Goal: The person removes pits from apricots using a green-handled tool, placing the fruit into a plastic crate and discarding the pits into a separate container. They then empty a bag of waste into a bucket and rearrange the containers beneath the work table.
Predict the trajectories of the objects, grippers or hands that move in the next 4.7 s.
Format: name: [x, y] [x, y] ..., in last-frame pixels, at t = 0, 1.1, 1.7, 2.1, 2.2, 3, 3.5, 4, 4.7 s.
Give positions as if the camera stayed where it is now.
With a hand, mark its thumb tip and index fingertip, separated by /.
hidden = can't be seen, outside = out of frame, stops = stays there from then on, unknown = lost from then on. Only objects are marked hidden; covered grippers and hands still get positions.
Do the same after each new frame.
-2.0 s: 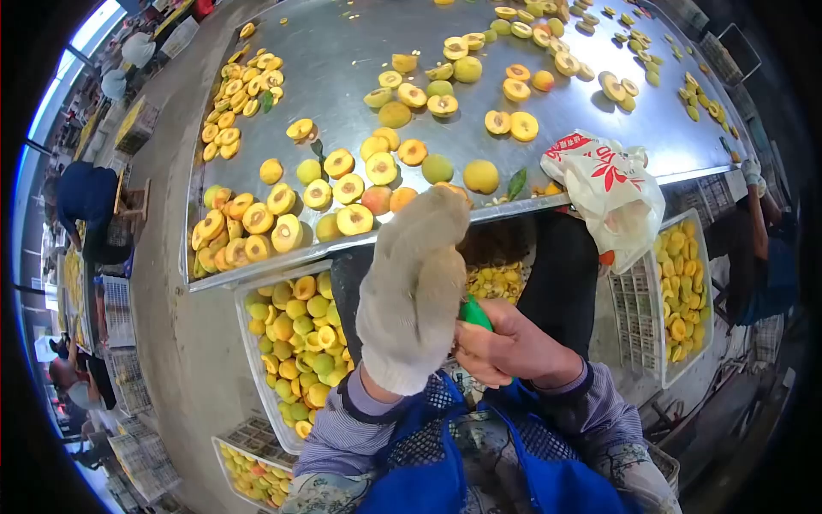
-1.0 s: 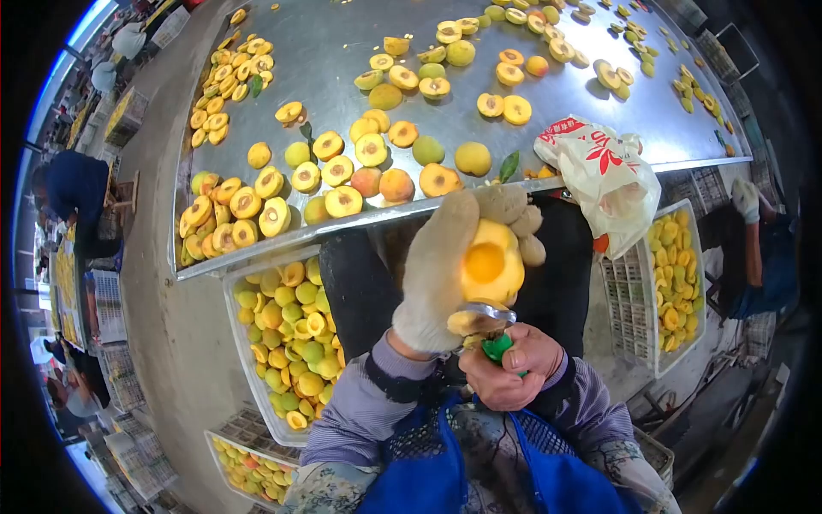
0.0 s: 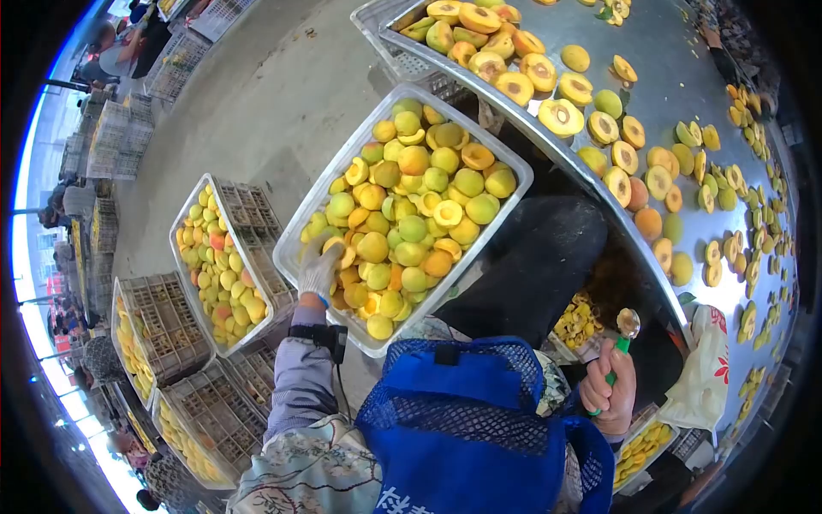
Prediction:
green-handled pitting tool: [623, 343] [610, 343] [596, 340] [594, 345] [595, 347] [599, 371] [617, 379] [653, 356] [663, 338]
left hand: [338, 245]/[331, 238] [356, 227]/[351, 220] [380, 314]/[364, 313] [361, 294]/[341, 294] [366, 293]/[345, 294] [597, 354]/[626, 301] [647, 365]/[660, 350] [680, 186]/[675, 159] [706, 170]/[709, 146]
right hand: [617, 346]/[607, 369] [604, 343]/[595, 364] [586, 340]/[581, 361] [582, 347]/[576, 358] [584, 347]/[579, 360] [580, 365]/[574, 377] [607, 368]/[598, 369] [645, 355]/[637, 369] [661, 334]/[646, 340]

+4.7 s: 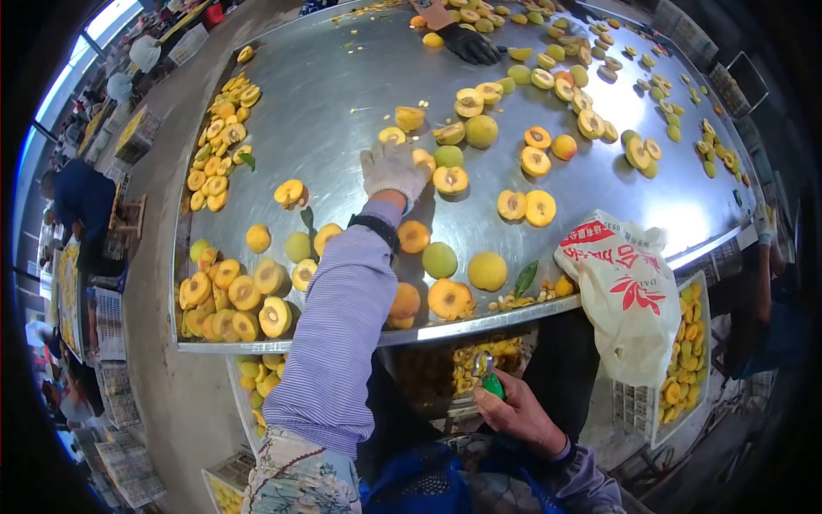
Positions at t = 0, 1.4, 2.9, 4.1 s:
green-handled pitting tool: [491, 382] [483, 456] [399, 477] [380, 470]
orange apricot half: [421, 161] [486, 429] [316, 489] hidden
left hand: [419, 162]/[401, 137] [490, 434]/[499, 403] [310, 491]/[303, 487] [262, 436]/[257, 431]
right hand: [472, 393]/[475, 398] [464, 465]/[479, 485] [393, 481]/[416, 492] [375, 475]/[394, 488]

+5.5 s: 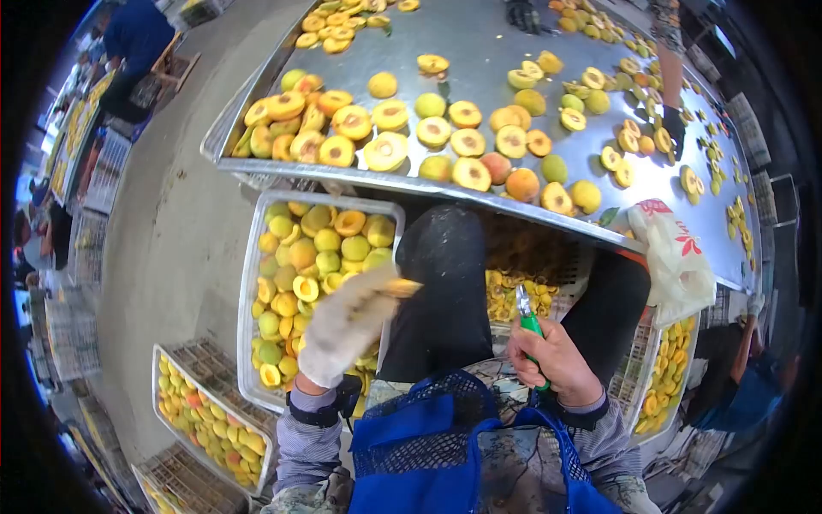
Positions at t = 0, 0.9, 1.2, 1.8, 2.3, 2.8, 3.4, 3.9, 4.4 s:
green-handled pitting tool: [529, 321] [624, 294] [625, 287] [617, 291] [614, 286] [607, 279] [612, 276] [616, 245] [616, 220]
thin apricot piece: [401, 288] outside hidden hidden hidden hidden hidden hidden hidden
orange apricot: [521, 184] [521, 184] [521, 184] [521, 184] [510, 156] [494, 119] hidden hidden hidden
red-blushed apricot: [495, 167] hidden hidden hidden [532, 176] [506, 179] stops
left hand: [358, 286]/[358, 264] [544, 146]/[540, 119] [533, 160]/[534, 134] [539, 186]/[544, 166] [549, 185]/[554, 159] [516, 118]/[500, 105] [381, 103]/[385, 80] [405, 146]/[401, 124] [402, 88]/[393, 69]
right hand: [510, 331]/[520, 353] [612, 295]/[613, 314] [616, 288]/[615, 307] [607, 292]/[607, 311] [603, 287]/[604, 309] [595, 279]/[595, 301] [600, 276]/[600, 294] [602, 247]/[606, 261] [604, 217]/[605, 233]

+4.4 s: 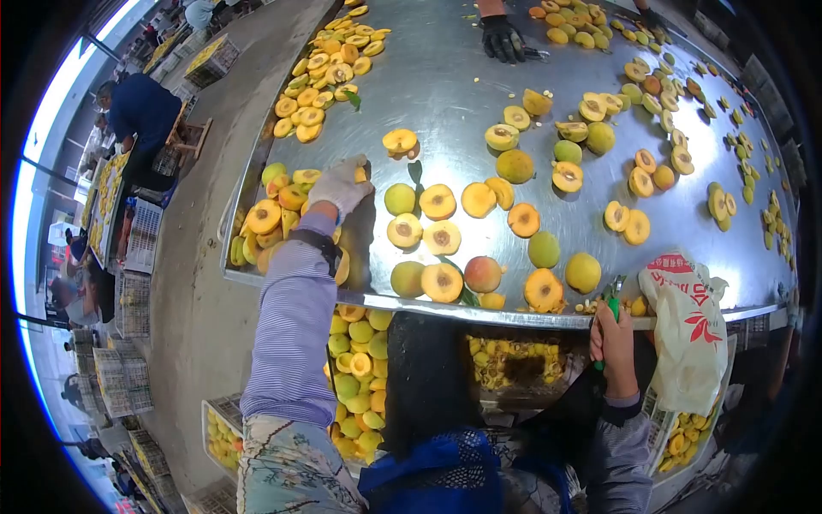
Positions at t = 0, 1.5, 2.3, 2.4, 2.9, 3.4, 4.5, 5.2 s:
green-handled pitting tool: [613, 305] [521, 426] [524, 438] [525, 444] [539, 464] [545, 485] [515, 440] [486, 437]
yellow apricot: [360, 173] [555, 392] [523, 423] [529, 441] [555, 457] [554, 463] [295, 418] hidden
yellow apricot slice with pit: hidden hidden hidden hidden hidden hidden [507, 416] [477, 413]
left hand: [368, 183]/[359, 159] [544, 377]/[556, 349] [503, 407]/[540, 368] [527, 432]/[551, 375] [561, 448]/[576, 406] [550, 420]/[593, 418] [294, 414]/[294, 404] [378, 397]/[371, 387]
right hand: [599, 303]/[598, 321] [494, 432]/[521, 409] [500, 451]/[517, 429] [503, 458]/[510, 441] [525, 472]/[528, 496] [551, 496]/outside [513, 439]/[513, 461] [481, 438]/[485, 458]

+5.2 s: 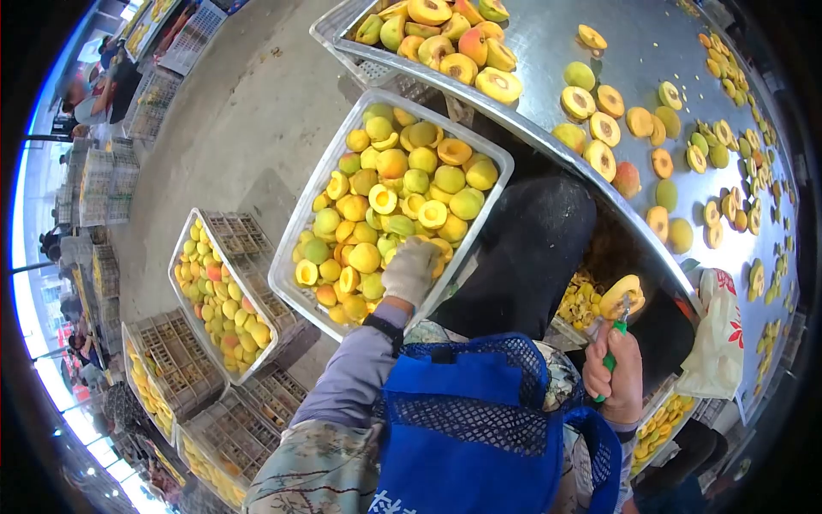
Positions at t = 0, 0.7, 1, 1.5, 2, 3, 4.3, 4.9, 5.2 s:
green-handled pitting tool: [619, 328] [605, 330] [593, 339] [631, 349] [634, 326] [656, 320] [676, 316] [686, 303] [687, 306]
yellow apricot slice with pit: [622, 297] [605, 299] [595, 308] [646, 309] [671, 296] [699, 290] hidden hidden hidden
yellow-green apricot half: [669, 95] [669, 95] [669, 95] [669, 95] [669, 95] [669, 95] [669, 95] [696, 114] [709, 198]
left hand: [437, 259]/[432, 246] [392, 313]/[384, 313] [481, 281]/[488, 256] [669, 332]/[665, 305] [677, 305]/[677, 287] [708, 291]/[699, 269] [700, 151]/[696, 134] [700, 127]/[687, 108] [720, 185]/[716, 183]
right hand: [616, 326]/[604, 354] [597, 329]/[589, 353] [578, 345]/[579, 368] [617, 347]/[611, 358] [626, 322]/[634, 319] [647, 319]/[655, 322] [673, 314]/[662, 329] [681, 299]/[673, 310] [679, 310]/[671, 316]

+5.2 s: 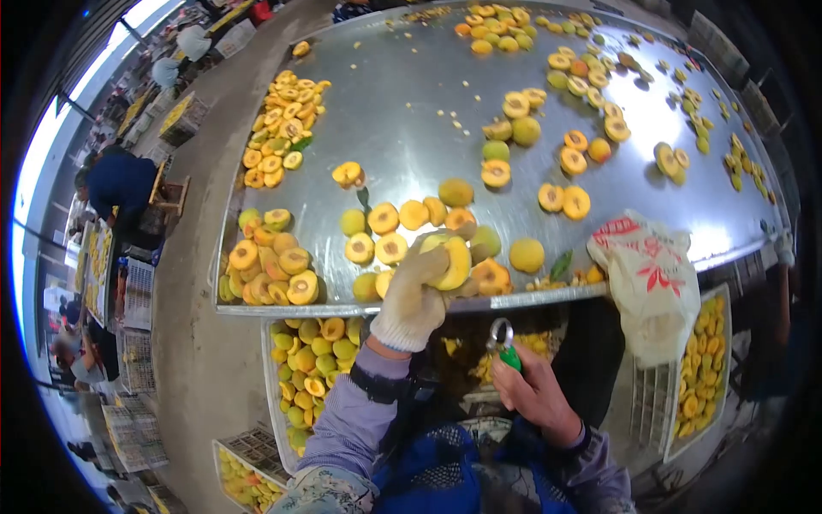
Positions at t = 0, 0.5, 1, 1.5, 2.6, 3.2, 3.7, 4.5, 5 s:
green-handled pitting tool: [509, 353] [495, 385] [502, 413] [522, 426] [513, 441] [504, 486] [509, 426] [444, 429] [436, 432]
yellow-green apricot half: [446, 261] [473, 356] [497, 393] hidden hidden [504, 413] [285, 420] [351, 450] hidden
left hand: [441, 244]/[456, 230] [446, 330]/[474, 298] [474, 394]/[488, 336] [531, 421]/[542, 372] [536, 417]/[551, 390] [482, 362]/[535, 370] [284, 418]/[275, 399] [349, 448]/[339, 445] [373, 444]/[361, 438]
right hand: [491, 369]/[497, 373] [475, 397]/[488, 390] [481, 425]/[480, 433] [493, 433]/[504, 457] [507, 440]/[520, 474] [513, 485]/[514, 497] [510, 428]/[519, 451] [438, 432]/[454, 450] [430, 434]/[446, 452]

